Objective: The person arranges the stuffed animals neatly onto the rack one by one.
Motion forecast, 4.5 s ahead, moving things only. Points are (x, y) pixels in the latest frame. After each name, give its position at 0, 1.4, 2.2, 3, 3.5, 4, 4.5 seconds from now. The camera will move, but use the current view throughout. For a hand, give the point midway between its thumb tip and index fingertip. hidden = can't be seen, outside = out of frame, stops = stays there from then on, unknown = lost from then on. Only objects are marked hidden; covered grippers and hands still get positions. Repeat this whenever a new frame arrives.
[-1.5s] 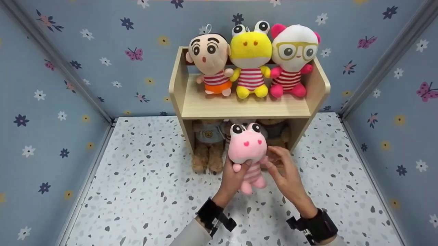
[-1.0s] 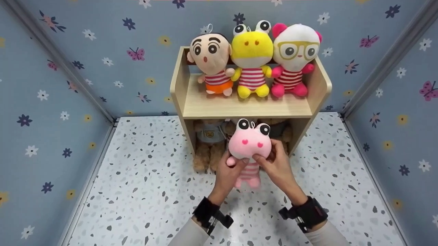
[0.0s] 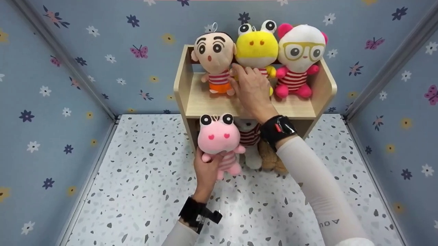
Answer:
pink frog plush with striped shirt: (220, 144) (204, 72) (200, 64) (199, 60) stops
Shin-chan boy doll with orange shorts: (216, 62) (216, 62) (216, 62) (216, 62) (216, 62) (216, 62) (232, 65)
yellow frog plush with striped shirt: (257, 59) (261, 59) (262, 59) (268, 59) stops
left hand: (213, 142) (189, 74) (209, 71) (206, 63) (217, 66) (217, 75) (227, 80)
right hand: (227, 70) (238, 74) (241, 75) (247, 75) (249, 75) (241, 72) (243, 76)

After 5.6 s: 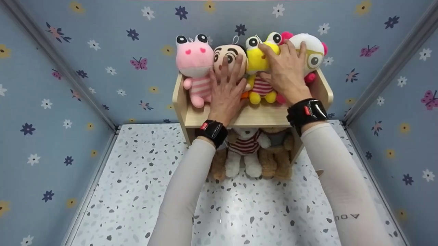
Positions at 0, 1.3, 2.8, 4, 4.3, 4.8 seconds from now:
left hand: (242, 86) (252, 90) (232, 54) (236, 53) (241, 58) (241, 64)
right hand: (254, 57) (259, 59) (252, 67) (251, 57) (254, 62) (249, 55)

